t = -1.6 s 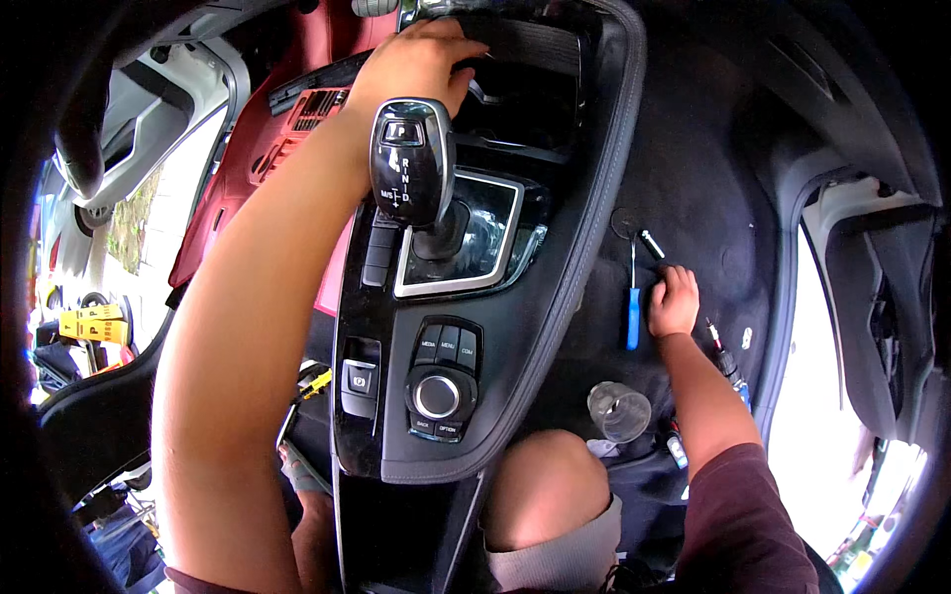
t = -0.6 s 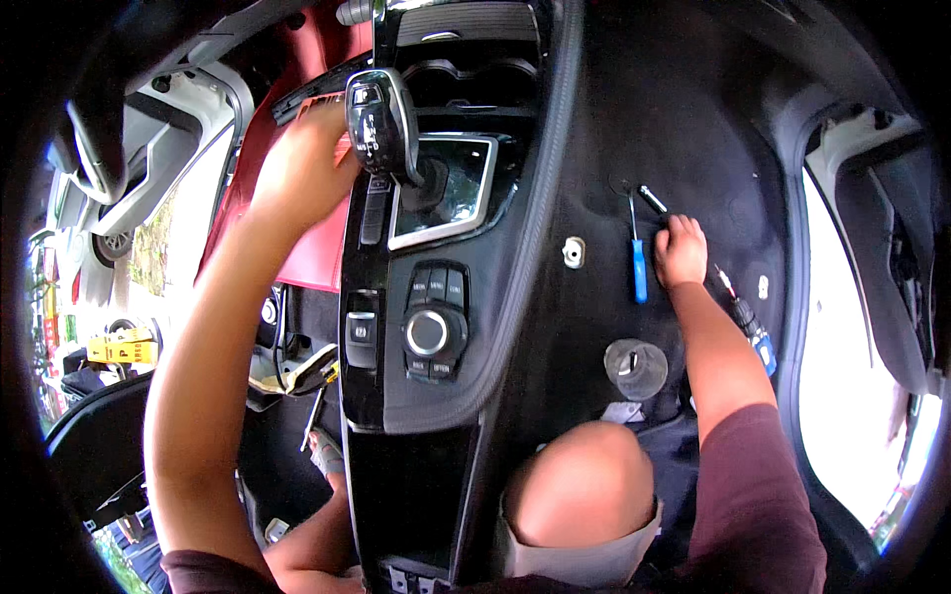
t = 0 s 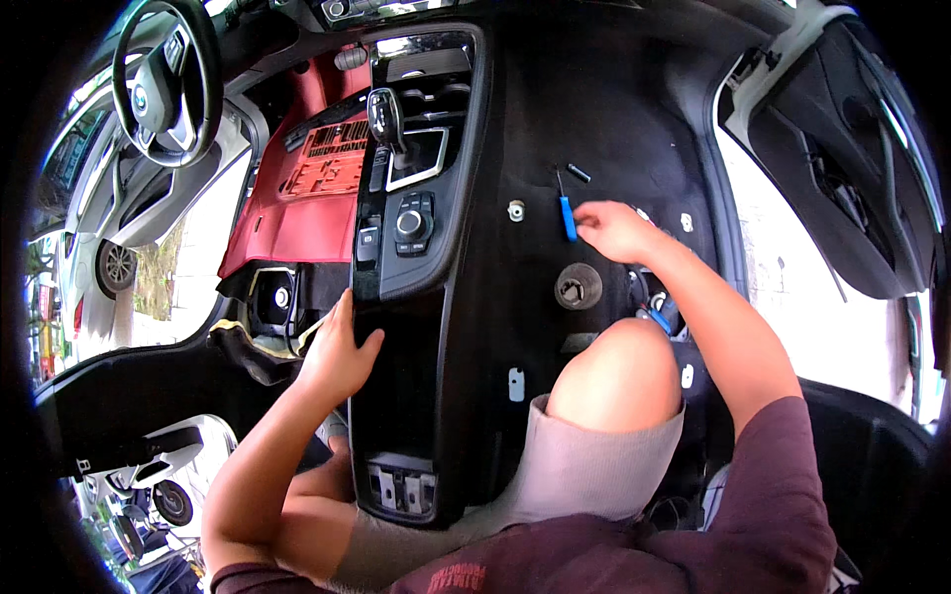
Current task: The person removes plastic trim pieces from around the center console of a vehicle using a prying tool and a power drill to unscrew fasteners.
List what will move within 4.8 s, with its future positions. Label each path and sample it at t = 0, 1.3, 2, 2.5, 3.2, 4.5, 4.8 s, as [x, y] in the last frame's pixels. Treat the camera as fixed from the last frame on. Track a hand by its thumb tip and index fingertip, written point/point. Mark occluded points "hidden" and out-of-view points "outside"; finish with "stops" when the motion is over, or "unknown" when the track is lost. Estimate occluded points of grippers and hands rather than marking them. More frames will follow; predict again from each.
blue-handled pry tool: [565, 205] [565, 205] [564, 203] [537, 295] [529, 280] [513, 300] [509, 327]
left hand: [375, 335]/[345, 290] [449, 365]/[452, 309] [445, 363]/[454, 309] [437, 369]/[446, 313] [437, 370]/[450, 317] [449, 361]/[460, 307] [451, 360]/[461, 312]
right hand: [579, 233]/[574, 221] [465, 280]/[467, 253] [566, 225]/[578, 201] [557, 306]/[540, 286] [551, 288]/[535, 271] [520, 316]/[527, 307] [515, 350]/[525, 340]

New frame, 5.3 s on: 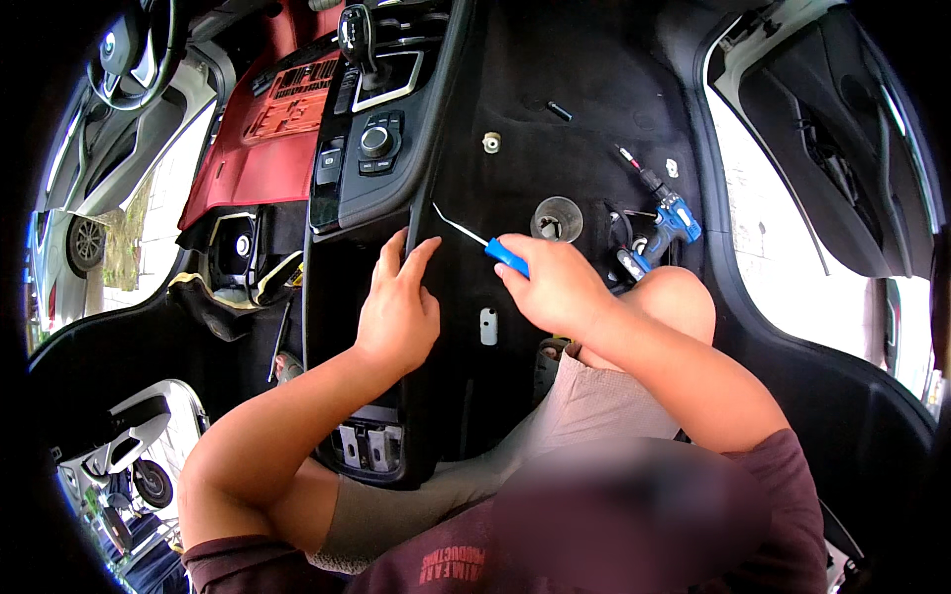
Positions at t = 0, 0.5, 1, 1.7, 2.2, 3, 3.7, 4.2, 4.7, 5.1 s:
blue-handled pry tool: [492, 248] [451, 245] [441, 245] [426, 246] [430, 249] [437, 252] [444, 256] [450, 259] [464, 221] [475, 193]
left hand: [417, 292]/[431, 239] [417, 293]/[429, 240] [411, 289]/[420, 237] [404, 282]/[420, 228] [454, 212]/[422, 212] [438, 207]/[430, 196] [450, 191]/[445, 200] [447, 190]/[463, 203] [444, 194]/[456, 201] [447, 194]/[448, 192]
right hand: [500, 266]/[506, 252] [442, 260]/[459, 261] [426, 243]/[421, 269] [416, 243]/[411, 267] [388, 266]/[387, 257] [418, 251]/[428, 256] [414, 262]/[417, 255] [430, 253]/[431, 269] [421, 234]/[422, 239] [442, 227]/[434, 232]

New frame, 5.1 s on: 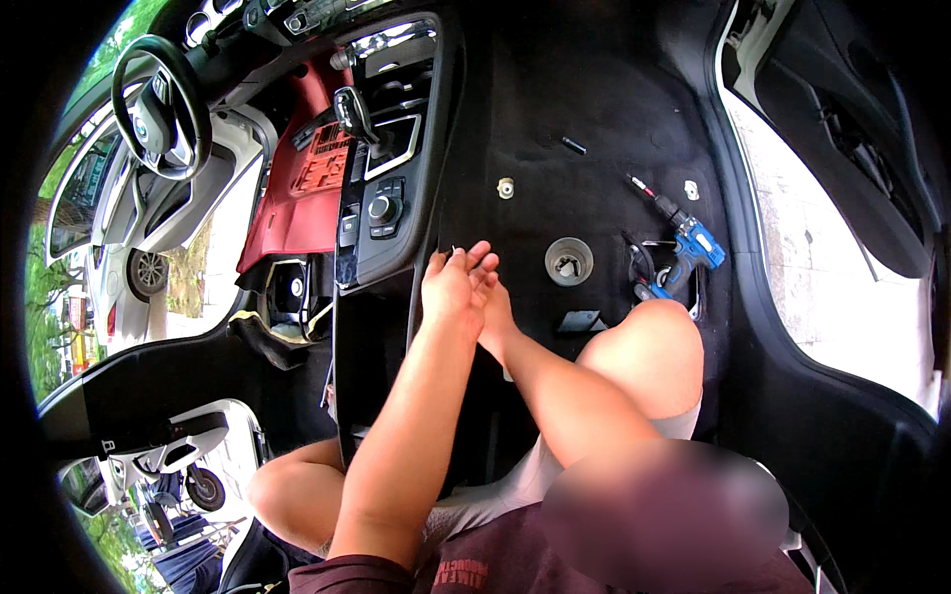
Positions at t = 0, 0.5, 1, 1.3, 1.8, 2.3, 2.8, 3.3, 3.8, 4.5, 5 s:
blue-handled pry tool: [485, 242] [496, 209] [478, 202] [480, 190] [518, 194] [492, 154] [431, 169] [392, 182] [577, 119] outside [578, 157]
black plastic trim cover: hidden hidden [449, 215] [448, 215] [480, 217] [438, 228] [386, 280] [357, 280] [515, 70] hidden hidden
left hand: [453, 247]/[457, 244] [443, 243]/[447, 244] [441, 243]/[456, 243] [443, 243]/[457, 244] [476, 260]/[482, 255] [405, 291]/[399, 270] [336, 357]/[327, 335] [321, 356]/[314, 334] [318, 343]/[316, 307] [362, 377]/[372, 349] [358, 333]/[360, 308]
right hand: [455, 276]/[451, 281] [472, 204]/[468, 214] [450, 196]/[455, 205] [448, 187]/[457, 191] [492, 191]/[495, 188] [471, 177]/[463, 162] [430, 214]/[401, 200] [385, 224]/[360, 210] [557, 91]/[558, 88] outside [573, 179]/[569, 167]

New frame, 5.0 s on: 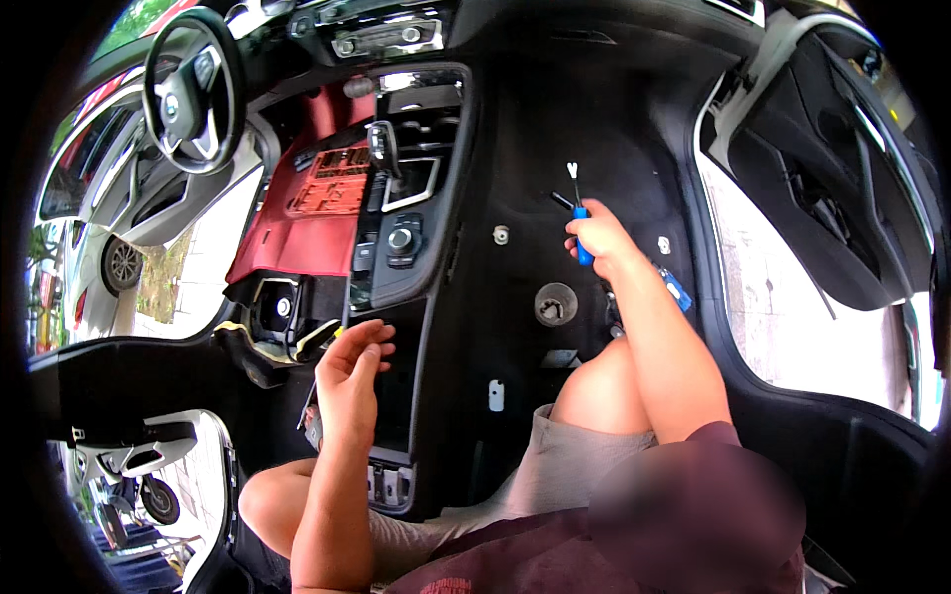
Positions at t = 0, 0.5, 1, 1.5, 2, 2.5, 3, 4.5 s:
blue-handled pry tool: [580, 212] [601, 269] [606, 326] [601, 333] [601, 333] hidden hidden hidden
blue cordless drill: [672, 290] [672, 290] [672, 290] [666, 301] [634, 287] [568, 284] [566, 277] [564, 277]
left hand: [380, 348]/[384, 324] [426, 345]/[414, 333] [423, 346]/[413, 345] [419, 350]/[410, 349] [418, 352]/[408, 353] stops
right hand: [573, 231]/[570, 220] [608, 286]/[607, 265] [615, 347]/[614, 326] [660, 308]/[659, 312] [630, 312]/[620, 304] [552, 313]/[544, 313] [549, 307]/[540, 300] [546, 312]/[538, 302]

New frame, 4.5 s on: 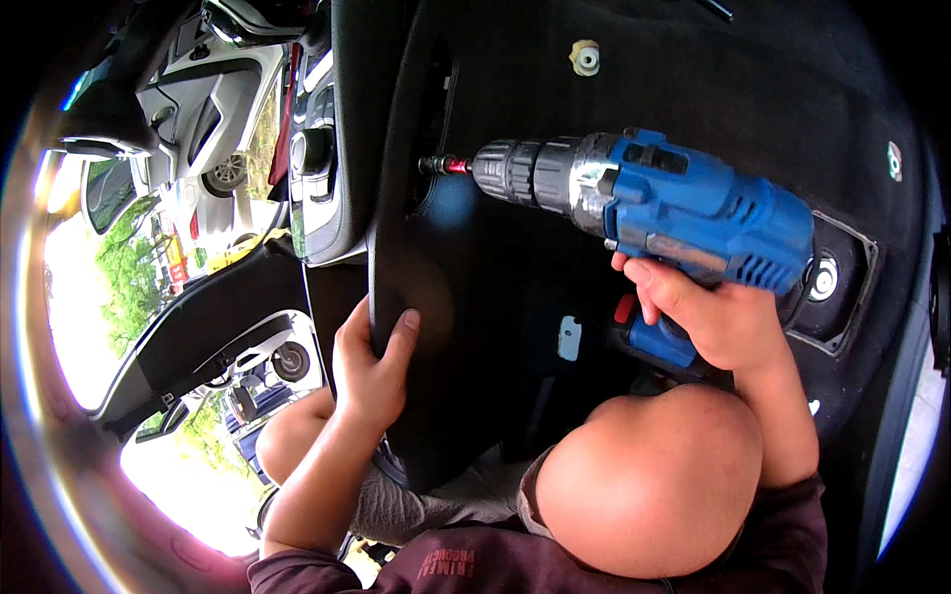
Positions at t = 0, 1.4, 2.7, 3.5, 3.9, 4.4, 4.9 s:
blue cordless drill: [684, 226] [761, 203] [713, 116] [709, 115] [708, 117] [703, 106] [701, 113]
left hand: [413, 313]/[411, 308] [417, 174]/[421, 158] [382, 33]/[406, 16] [379, 47]/[397, 29] [378, 47]/[406, 28] [393, 49]/[418, 34] [422, 77]/[433, 48]
right hand: [636, 277]/[626, 242] [697, 233]/[676, 212] [664, 134]/[644, 137] [665, 137]/[644, 144] [662, 140]/[644, 149] [654, 133]/[647, 152] [661, 139]/[650, 157]

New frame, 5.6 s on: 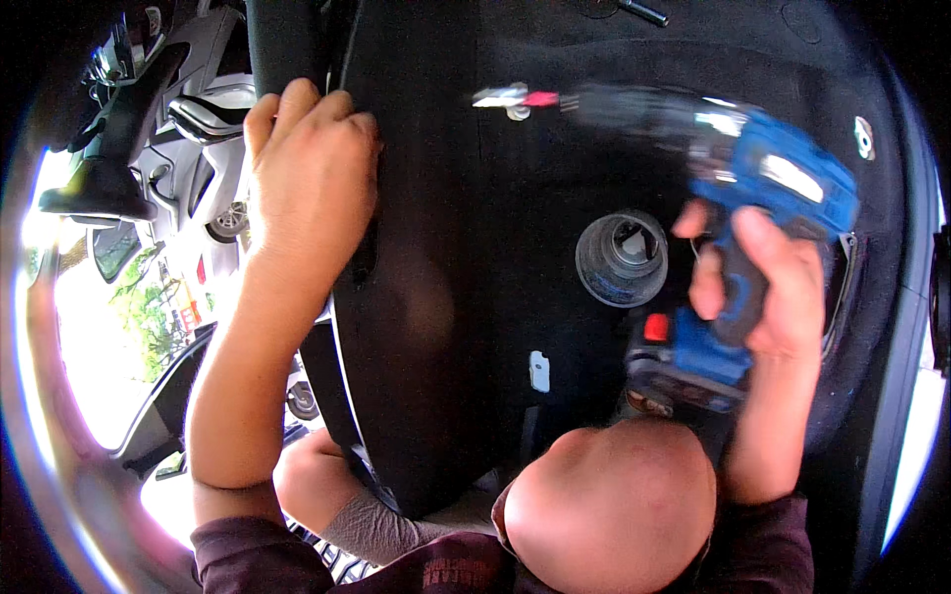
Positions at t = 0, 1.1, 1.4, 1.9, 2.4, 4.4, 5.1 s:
blue-handled pry tool: hidden [716, 308] [716, 308] [716, 308] [716, 308] outside [274, 440]
blue cordless drill: [750, 193] [855, 188] [856, 175] [843, 191] stops
left hand: [362, 142]/[360, 137] [301, 309]/[260, 245] [360, 321]/[293, 232] [350, 307]/[302, 247] [336, 329]/[336, 304] [312, 246]/[305, 231] [347, 284]/[307, 219]
right hand: [751, 203]/[703, 196] [845, 172]/[830, 159] [843, 147]/[839, 150] [836, 285]/[846, 274] [729, 389]/[730, 382] outside [321, 452]/[305, 413]

